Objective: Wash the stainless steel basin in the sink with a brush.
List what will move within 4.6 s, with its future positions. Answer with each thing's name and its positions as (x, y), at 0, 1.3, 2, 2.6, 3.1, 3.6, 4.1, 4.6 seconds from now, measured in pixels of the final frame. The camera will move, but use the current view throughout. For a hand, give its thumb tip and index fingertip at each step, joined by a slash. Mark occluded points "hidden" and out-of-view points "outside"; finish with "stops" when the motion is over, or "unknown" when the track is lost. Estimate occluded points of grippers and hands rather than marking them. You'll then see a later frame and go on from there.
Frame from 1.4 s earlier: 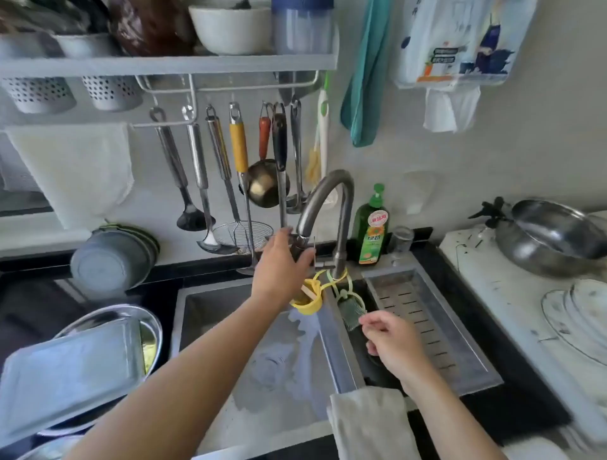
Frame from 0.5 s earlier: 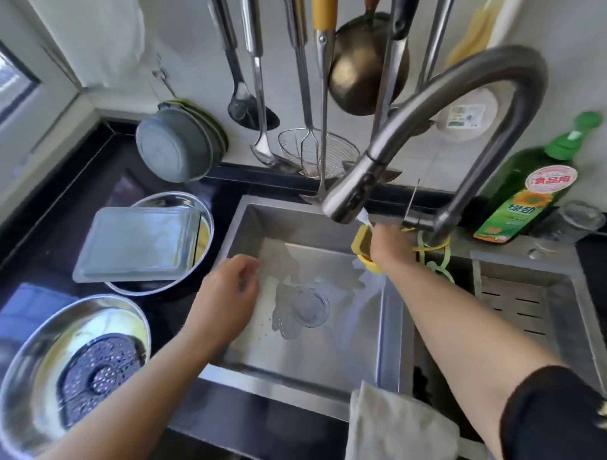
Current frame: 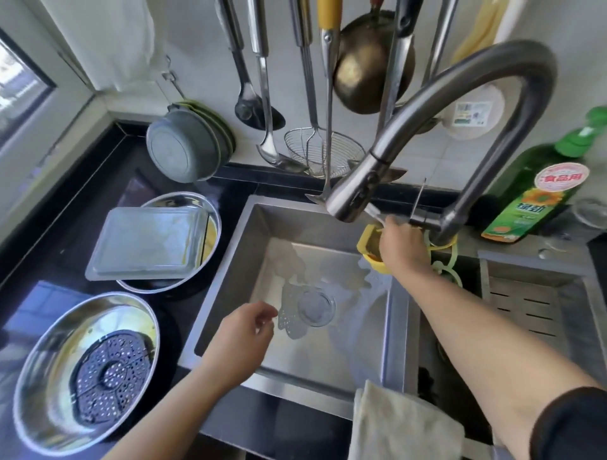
small white brush: (377, 214) (584, 203) (584, 203) (323, 315) (311, 294) (288, 330) (265, 332) (256, 350)
left hand: (266, 323)/(278, 315) (565, 181)/(594, 173) (570, 180)/(596, 168) (321, 283)/(331, 276) (315, 265)/(330, 255) (292, 288)/(305, 286) (262, 279)/(259, 287) (196, 321)/(212, 315)
right hand: (394, 233)/(394, 230) (599, 105)/(574, 134) (590, 109)/(570, 140) (417, 200)/(416, 209) (414, 200)/(418, 196) (417, 214)/(423, 207) (282, 340)/(270, 352) (289, 360)/(277, 361)

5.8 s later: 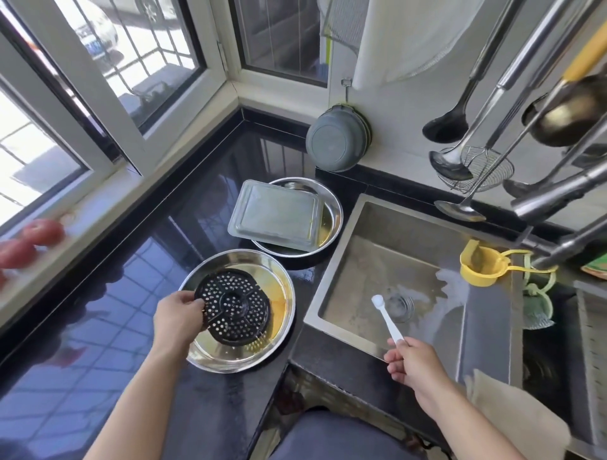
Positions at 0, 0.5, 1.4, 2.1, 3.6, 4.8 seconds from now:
small white brush: (391, 324) (398, 323) (396, 318) (385, 311) (464, 285) (526, 346)
black perforated round plate: (232, 305) (230, 281) (305, 220) stops
round stainless steel basin: (239, 313) (239, 313) (239, 313) (237, 309) (387, 281) (388, 301)
left hand: (199, 307)/(206, 302) (205, 268)/(216, 260) (255, 273)/(260, 266) (200, 357)/(198, 355) (361, 275)/(358, 274) (388, 291)/(414, 275)
right hand: (401, 343)/(387, 344) (407, 342)/(394, 343) (407, 340)/(393, 339) (397, 329)/(384, 325) (479, 304)/(472, 308) (535, 365)/(525, 364)

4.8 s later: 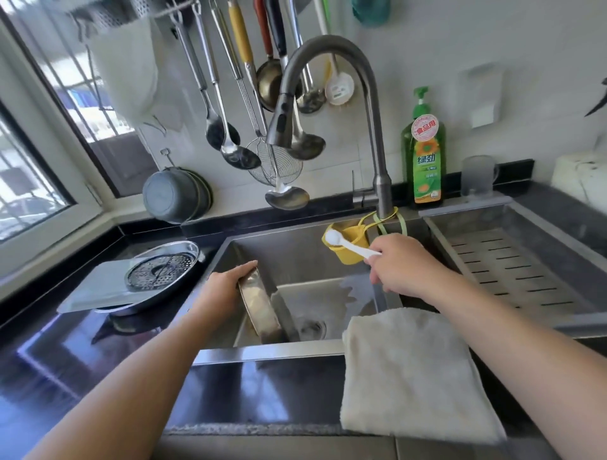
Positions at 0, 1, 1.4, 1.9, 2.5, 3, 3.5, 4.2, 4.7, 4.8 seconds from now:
small white brush: (355, 248) (269, 255) (277, 253) (268, 262) (272, 263) (264, 271) (270, 272) (273, 276) (276, 276) (287, 271)
round stainless steel basin: (263, 308) (272, 287) (277, 291) (275, 290) (275, 292) (277, 293) (266, 279) (265, 283) (261, 280) (264, 277)
left hand: (238, 284)/(257, 256) (261, 281)/(271, 266) (270, 281)/(277, 265) (269, 283)/(275, 266) (269, 283)/(275, 268) (280, 288)/(281, 273) (253, 272)/(268, 271) (249, 284)/(259, 284) (246, 277)/(259, 274) (242, 272)/(257, 271)
right hand: (374, 262)/(370, 269) (285, 257)/(262, 244) (291, 255)/(273, 244) (281, 264)/(263, 251) (286, 263)/(267, 250) (277, 272)/(258, 258) (284, 271)/(264, 261) (285, 280)/(267, 271) (289, 278)/(271, 267) (298, 275)/(281, 264)

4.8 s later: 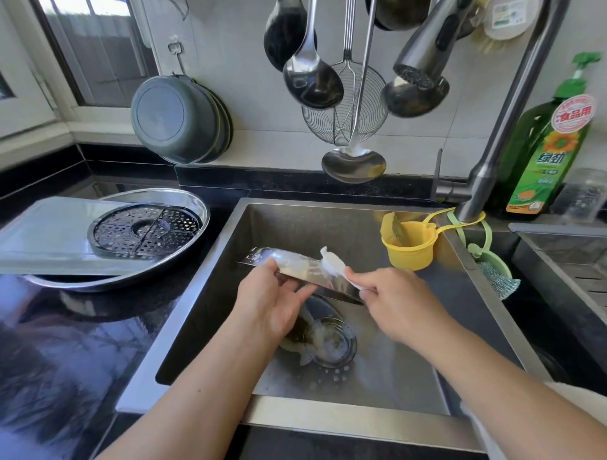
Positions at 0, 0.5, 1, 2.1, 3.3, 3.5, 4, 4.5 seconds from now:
small white brush: (346, 273) (328, 278) (353, 274) (360, 267) (333, 275) (336, 277) (334, 288) (334, 278)
round stainless steel basin: (303, 271) (300, 268) (305, 268) (302, 264) (299, 266) (301, 268) (317, 271) (311, 272)
left hand: (276, 259)/(293, 260) (287, 260)/(304, 261) (292, 258)/(304, 259) (294, 258)/(305, 255) (285, 259)/(308, 263) (278, 248)/(311, 264) (291, 239)/(329, 264) (298, 279)/(312, 273)
right hand: (363, 282)/(339, 261) (344, 283)/(319, 262) (369, 284)/(343, 262) (370, 276)/(350, 252) (343, 288)/(322, 262) (352, 284)/(325, 261) (354, 294)/(321, 274) (353, 288)/(324, 261)

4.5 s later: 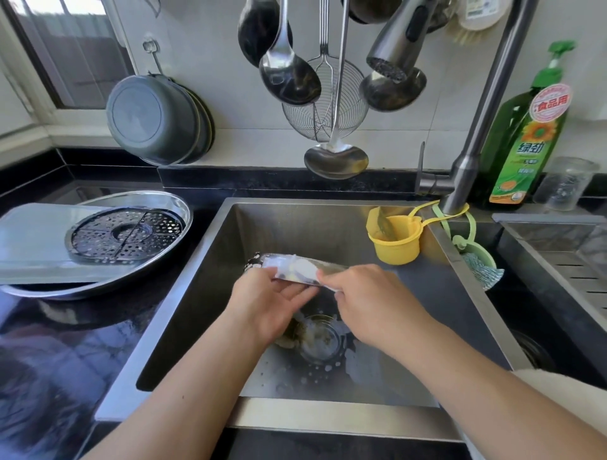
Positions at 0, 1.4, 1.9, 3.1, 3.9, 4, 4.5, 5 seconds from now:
small white brush: (318, 275) (340, 265) (340, 271) (336, 265) (351, 262) (328, 262) (310, 270) (314, 270)
round stainless steel basin: (296, 270) (293, 263) (291, 259) (291, 263) (291, 265) (289, 266) (283, 262) (282, 260)
left hand: (283, 278)/(298, 272) (274, 263)/(299, 265) (270, 246)/(292, 248) (276, 253)/(291, 252) (265, 249)/(280, 248) (288, 253)/(298, 253) (294, 261)/(317, 265) (280, 256)/(301, 256)
right hand: (337, 285)/(308, 259) (354, 274)/(332, 252) (355, 277)/(329, 259) (355, 272)/(328, 251) (368, 270)/(341, 247) (345, 274)/(320, 250) (322, 280)/(300, 254) (330, 280)/(306, 256)

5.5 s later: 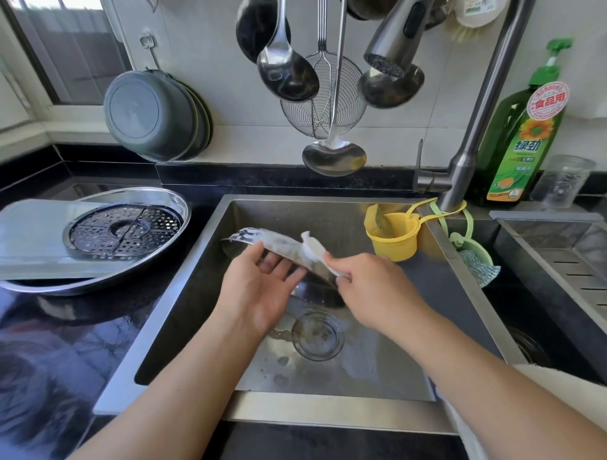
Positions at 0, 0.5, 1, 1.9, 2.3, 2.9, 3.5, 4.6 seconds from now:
small white brush: (325, 260) (310, 258) (312, 260) (323, 266) (332, 259) (310, 261) (338, 260) (307, 275)
round stainless steel basin: (286, 256) (289, 261) (308, 275) (287, 257) (287, 261) (281, 256) (284, 261) (278, 258)
left hand: (268, 240)/(290, 238) (299, 261)/(311, 257) (307, 283)/(309, 255) (283, 258)/(297, 256) (281, 265)/(299, 263) (277, 260)/(288, 255) (275, 263)/(286, 255) (274, 256)/(288, 251)
right hand: (344, 269)/(319, 246) (319, 271)/(302, 239) (326, 267)/(300, 242) (336, 273)/(313, 250) (341, 265)/(324, 239) (324, 271)/(305, 246) (349, 266)/(331, 245) (322, 284)/(295, 258)

